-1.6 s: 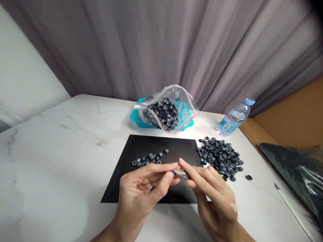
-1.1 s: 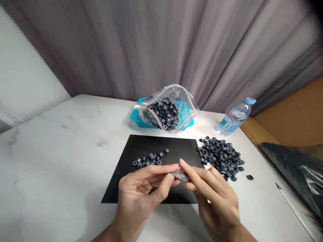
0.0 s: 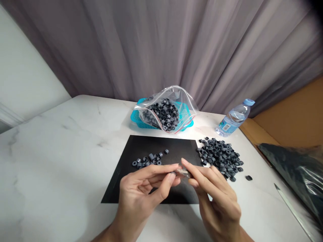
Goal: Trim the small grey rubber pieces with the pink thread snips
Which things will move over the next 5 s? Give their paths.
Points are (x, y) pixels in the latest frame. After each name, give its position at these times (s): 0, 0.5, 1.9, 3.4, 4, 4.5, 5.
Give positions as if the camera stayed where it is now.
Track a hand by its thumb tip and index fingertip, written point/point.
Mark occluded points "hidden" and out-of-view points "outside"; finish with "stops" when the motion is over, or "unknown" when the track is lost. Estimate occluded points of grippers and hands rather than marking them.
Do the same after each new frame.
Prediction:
pink thread snips: (184, 173) (190, 156) (193, 171) stops
small grey rubber piece: hidden hidden hidden (186, 166) (187, 167) (197, 140) (185, 144)
left hand: (175, 174)/(179, 169) (176, 174)/(179, 165) (168, 153)/(166, 149) (173, 165)/(176, 157) (177, 172)/(180, 160) (178, 126)/(187, 117) (148, 150)/(150, 151)
right hand: (193, 180)/(188, 162) (196, 164)/(189, 149) (216, 145)/(214, 146) (188, 172)/(186, 164) (190, 170)/(187, 163) (199, 141)/(193, 136) (189, 141)/(180, 144)

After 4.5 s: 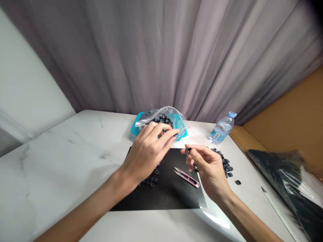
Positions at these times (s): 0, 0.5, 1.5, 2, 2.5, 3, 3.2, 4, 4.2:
small grey rubber piece: (188, 151) (179, 154) hidden hidden hidden hidden hidden hidden hidden
few grey rubber pieces: hidden hidden hidden (153, 159) (154, 163) (154, 165) (155, 165) (155, 162) (156, 166)
left hand: (173, 139)/(180, 132) (149, 161)/(151, 162) (153, 166)/(155, 169) (150, 157)/(152, 156) (156, 167)/(157, 160) (157, 169)/(158, 162) (157, 168)/(157, 162) (149, 156)/(162, 158) (154, 163)/(162, 160)
right hand: (190, 152)/(185, 148) (181, 152)/(175, 154) (158, 167)/(156, 165) (161, 163)/(164, 167) (165, 161)/(164, 166) (164, 161)/(165, 166) (165, 161)/(165, 167) (165, 164)/(163, 165) (161, 170)/(154, 165)

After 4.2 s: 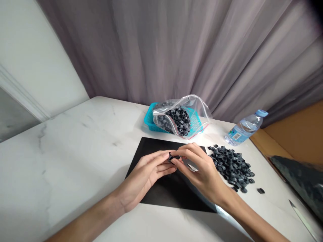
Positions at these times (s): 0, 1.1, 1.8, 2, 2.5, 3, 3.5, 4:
few grey rubber pieces: (172, 157) (172, 159) (174, 160) (175, 160) (179, 168) (179, 168) hidden hidden
left hand: (170, 154)/(179, 152) (169, 154)/(176, 149) (171, 154)/(178, 150) (172, 155)/(179, 151) (178, 161)/(185, 159) (178, 160)/(182, 153) (197, 110)/(205, 107) (167, 151)/(172, 150)
right hand: (177, 162)/(169, 156) (182, 161)/(172, 152) (183, 162)/(175, 154) (186, 154)/(178, 151) (180, 160)/(186, 158) (180, 159)/(185, 155) (198, 104)/(196, 105) (169, 166)/(168, 165)

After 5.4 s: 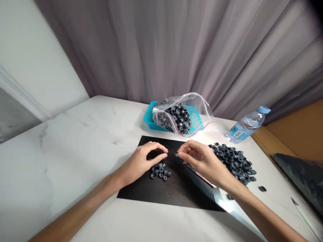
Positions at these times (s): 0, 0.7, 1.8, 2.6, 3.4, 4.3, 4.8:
left hand: (167, 155)/(169, 154) (173, 164)/(167, 152) (158, 151)/(160, 150) (162, 148)/(166, 147) (159, 142)/(166, 148) (164, 147)/(171, 154) (166, 152)/(171, 156)
right hand: (178, 154)/(179, 156) (184, 154)/(186, 158) (189, 121)/(186, 118) (164, 160)/(165, 151) (176, 151)/(169, 151) (188, 136)/(180, 125) (170, 158)/(166, 154)

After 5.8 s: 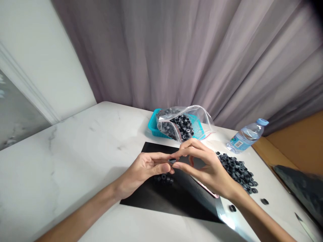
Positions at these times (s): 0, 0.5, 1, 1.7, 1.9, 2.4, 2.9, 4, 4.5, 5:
few grey rubber pieces: hidden hidden hidden (159, 165) (161, 161) (163, 157) (164, 159) (175, 154) hidden hidden
few grey rubber pieces: hidden hidden hidden (169, 170) (171, 168) (174, 167) (175, 164) (182, 165) (182, 168) (181, 160)
left hand: (173, 166)/(179, 160) (154, 169)/(156, 164) (157, 166)/(155, 169) (161, 169)/(159, 166) (163, 164)/(160, 161) (165, 159)/(162, 157) (165, 157)/(167, 155) (174, 159)/(173, 155) (192, 122)/(197, 120) (177, 169)/(180, 162)
right hand: (176, 167)/(172, 161) (190, 141)/(184, 130) (164, 174)/(161, 172) (168, 167)/(170, 169) (171, 165)/(173, 168) (175, 162)/(175, 166) (176, 157)/(176, 163) (180, 159)/(182, 162) (180, 162)/(183, 164) (183, 155)/(181, 162)

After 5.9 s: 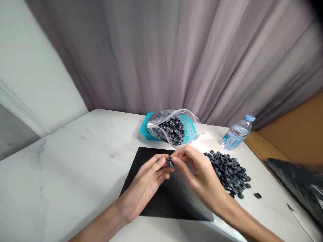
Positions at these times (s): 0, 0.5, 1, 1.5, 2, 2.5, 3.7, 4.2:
few grey rubber pieces: (170, 162) (164, 169) (166, 165) hidden hidden hidden hidden hidden
few grey rubber pieces: hidden hidden hidden hidden hidden (158, 173) (160, 184) (159, 183)
left hand: (166, 156)/(172, 156) (164, 156)/(176, 160) (166, 152)/(176, 154) (178, 130)/(192, 124) (159, 191)/(164, 186) (160, 168)/(164, 170) (161, 173)/(171, 173) (168, 191)/(171, 169)
right hand: (174, 157)/(172, 161) (177, 159)/(174, 161) (169, 172)/(166, 174) (189, 129)/(186, 130) (163, 196)/(158, 183) (170, 177)/(171, 177) (173, 177)/(169, 174) (171, 177)/(166, 174)

